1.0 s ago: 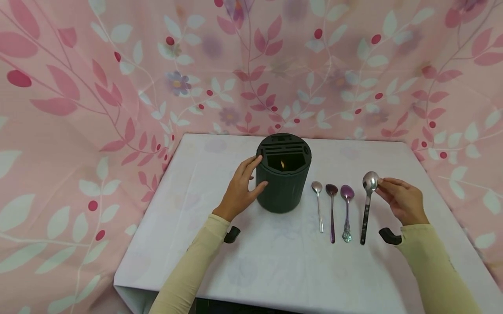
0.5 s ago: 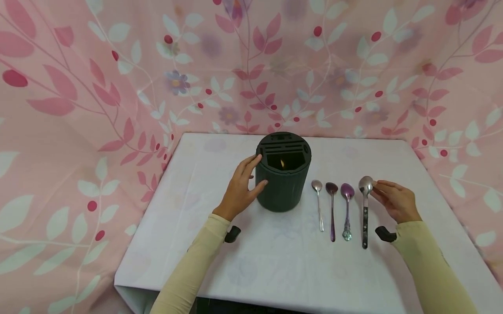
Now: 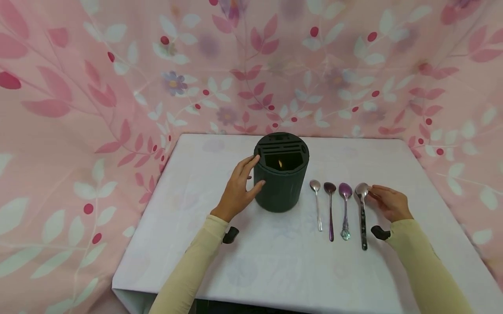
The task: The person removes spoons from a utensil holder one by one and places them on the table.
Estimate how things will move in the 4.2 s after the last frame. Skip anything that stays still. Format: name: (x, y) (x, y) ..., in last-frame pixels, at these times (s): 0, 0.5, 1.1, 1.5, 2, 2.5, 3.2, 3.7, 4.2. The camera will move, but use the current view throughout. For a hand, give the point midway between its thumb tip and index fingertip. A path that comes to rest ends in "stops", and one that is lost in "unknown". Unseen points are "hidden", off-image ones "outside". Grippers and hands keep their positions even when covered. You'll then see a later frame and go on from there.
silver spoon with black handle: (362, 215) (362, 213) (374, 232) stops
gold spoon: (281, 164) (281, 164) (281, 164) (281, 164) (281, 164) (285, 162) (291, 159) (289, 165) (288, 160)
right hand: (369, 186) (368, 191) (379, 193) (356, 171) (292, 163) (279, 165) (285, 156) (292, 164) (291, 154)

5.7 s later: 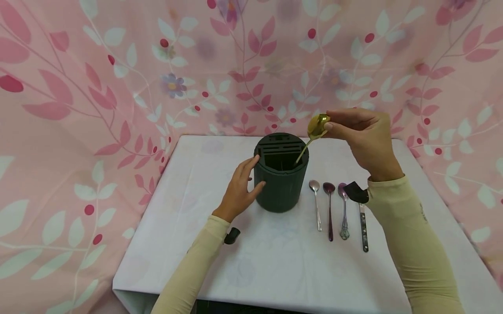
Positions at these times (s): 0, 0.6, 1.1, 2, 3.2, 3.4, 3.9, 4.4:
gold spoon: (310, 140) (331, 131) (347, 140) (370, 171) (375, 215) (374, 217) stops
right hand: (327, 120) (359, 102) (373, 108) (385, 137) (378, 182) (377, 187) (377, 189) (378, 193)

